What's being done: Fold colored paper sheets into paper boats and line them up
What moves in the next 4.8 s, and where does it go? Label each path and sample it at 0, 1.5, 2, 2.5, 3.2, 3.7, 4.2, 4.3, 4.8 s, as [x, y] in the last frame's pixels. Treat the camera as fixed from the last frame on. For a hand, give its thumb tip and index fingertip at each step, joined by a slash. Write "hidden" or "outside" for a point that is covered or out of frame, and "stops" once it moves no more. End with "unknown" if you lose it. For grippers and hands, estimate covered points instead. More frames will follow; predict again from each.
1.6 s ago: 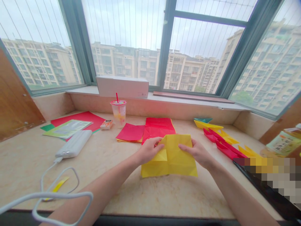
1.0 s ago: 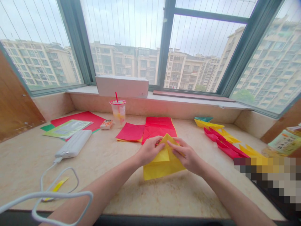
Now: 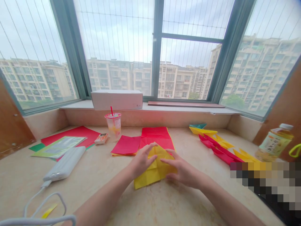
yellow origami paper: [156, 166] [163, 162] [164, 163] [162, 165] [163, 157] [167, 155] [170, 156] [170, 156] [157, 154]
left hand: [156, 156]/[158, 147] [161, 169]/[162, 168] unknown
right hand: [169, 176]/[160, 160] [170, 171]/[166, 162] [170, 162]/[170, 167] [170, 161]/[169, 162] [172, 152]/[172, 153] [177, 147]/[177, 140] [179, 147]/[175, 140] [178, 147]/[174, 139] [172, 164]/[167, 144]

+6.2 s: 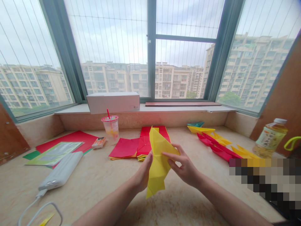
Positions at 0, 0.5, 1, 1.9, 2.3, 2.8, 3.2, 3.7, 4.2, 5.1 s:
yellow origami paper: [159, 161] [155, 159] [155, 159] [164, 159] [170, 169] [168, 174] [168, 177] [167, 176] [174, 158] [170, 151]
left hand: [153, 151]/[167, 151] [148, 148]/[168, 149] [147, 146]/[170, 153] [165, 158]/[168, 155] [169, 167]/[170, 154] [161, 157]/[170, 154] [166, 162]/[173, 157] [169, 165]/[174, 161] [159, 152]/[165, 147] [153, 148]/[151, 143]
right hand: [170, 160]/[162, 153] [166, 172]/[157, 167] [164, 180]/[154, 177] [173, 158]/[169, 149] [178, 149]/[177, 139] [180, 145]/[172, 140] [175, 150]/[168, 150] [176, 151]/[169, 154] [186, 139]/[184, 141] [187, 142]/[187, 139]

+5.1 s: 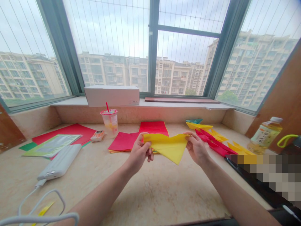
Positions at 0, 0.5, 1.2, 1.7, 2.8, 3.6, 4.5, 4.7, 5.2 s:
yellow origami paper: [169, 145] [174, 145] [170, 144] [168, 147] [162, 139] [166, 131] [163, 132] [162, 133] [164, 134]
left hand: [152, 142]/[151, 137] [154, 151]/[153, 140] [153, 142]/[155, 144] [152, 140]/[150, 133] [150, 142]/[153, 142] [151, 138]/[150, 136] [149, 137]/[146, 137] [146, 136]/[146, 136] [151, 142]/[153, 135]

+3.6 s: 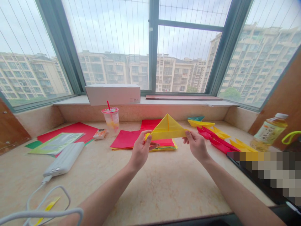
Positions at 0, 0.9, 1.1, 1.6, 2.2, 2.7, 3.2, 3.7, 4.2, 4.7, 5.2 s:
yellow origami paper: [167, 129] [164, 130] [163, 131] [166, 131] [163, 130] [160, 129] [162, 135] [169, 145] [170, 145] [164, 136] [164, 135]
left hand: [153, 136]/[152, 133] [150, 134]/[147, 135] [147, 134]/[147, 134] [153, 140]/[154, 133] [154, 140]/[156, 137] [162, 145]/[167, 140] [160, 142]/[161, 140] [165, 147]/[164, 146] [164, 146]/[164, 147] [160, 142]/[163, 142] [160, 143]/[162, 138]
right hand: [187, 131]/[184, 139] [183, 136]/[184, 136] [180, 140]/[181, 136] [184, 136]/[184, 134] [179, 143]/[176, 140] [165, 156]/[159, 144] [177, 140]/[178, 130] [177, 139]/[171, 139] [179, 137]/[175, 131] [172, 148]/[168, 143] [174, 145]/[169, 141]

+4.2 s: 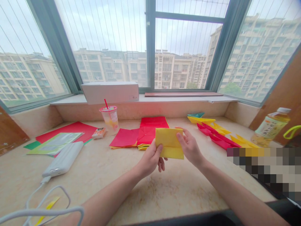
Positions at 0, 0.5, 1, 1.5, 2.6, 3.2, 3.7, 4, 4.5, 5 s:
yellow origami paper: [169, 143] [163, 134] [163, 133] [166, 135] [166, 143] [164, 145] [164, 143] [163, 141] [166, 141] [167, 142]
left hand: [163, 144]/[163, 145] [159, 140]/[163, 140] [159, 141]/[162, 136] [157, 141]/[158, 132] [159, 141]/[155, 132] [158, 141]/[160, 132] [161, 145]/[158, 130] [160, 144]/[155, 129] [164, 149]/[159, 132] [166, 150]/[168, 156]
right hand: [178, 135]/[175, 128] [172, 146]/[167, 141] [174, 143]/[169, 139] [178, 138]/[173, 137] [177, 136]/[176, 129] [173, 141]/[171, 130] [172, 144]/[168, 131] [168, 151]/[163, 142] [168, 150]/[164, 150] [169, 146]/[168, 149]

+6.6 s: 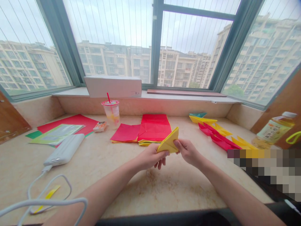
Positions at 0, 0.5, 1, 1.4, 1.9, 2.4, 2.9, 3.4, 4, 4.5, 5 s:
yellow origami paper: [169, 143] [170, 148] [172, 150] [161, 132] [167, 138] [165, 140] [163, 139] [166, 145] [169, 152] [174, 141] [177, 142]
left hand: [171, 153]/[168, 158] [170, 154]/[167, 164] [172, 158]/[165, 171] [162, 139]/[164, 137] [170, 151]/[163, 130] [162, 146]/[165, 132] [168, 144]/[167, 139] [168, 149]/[167, 148] [171, 153]/[168, 152] [166, 143]/[162, 140] [166, 148]/[169, 143]
right hand: [175, 142]/[173, 151] [175, 142]/[169, 146] [178, 140]/[171, 144] [172, 140]/[173, 131] [168, 145]/[168, 137] [177, 139]/[170, 137] [176, 142]/[168, 137] [170, 145]/[169, 145] [169, 148]/[170, 150] [188, 133]/[184, 133] [196, 129]/[191, 131]

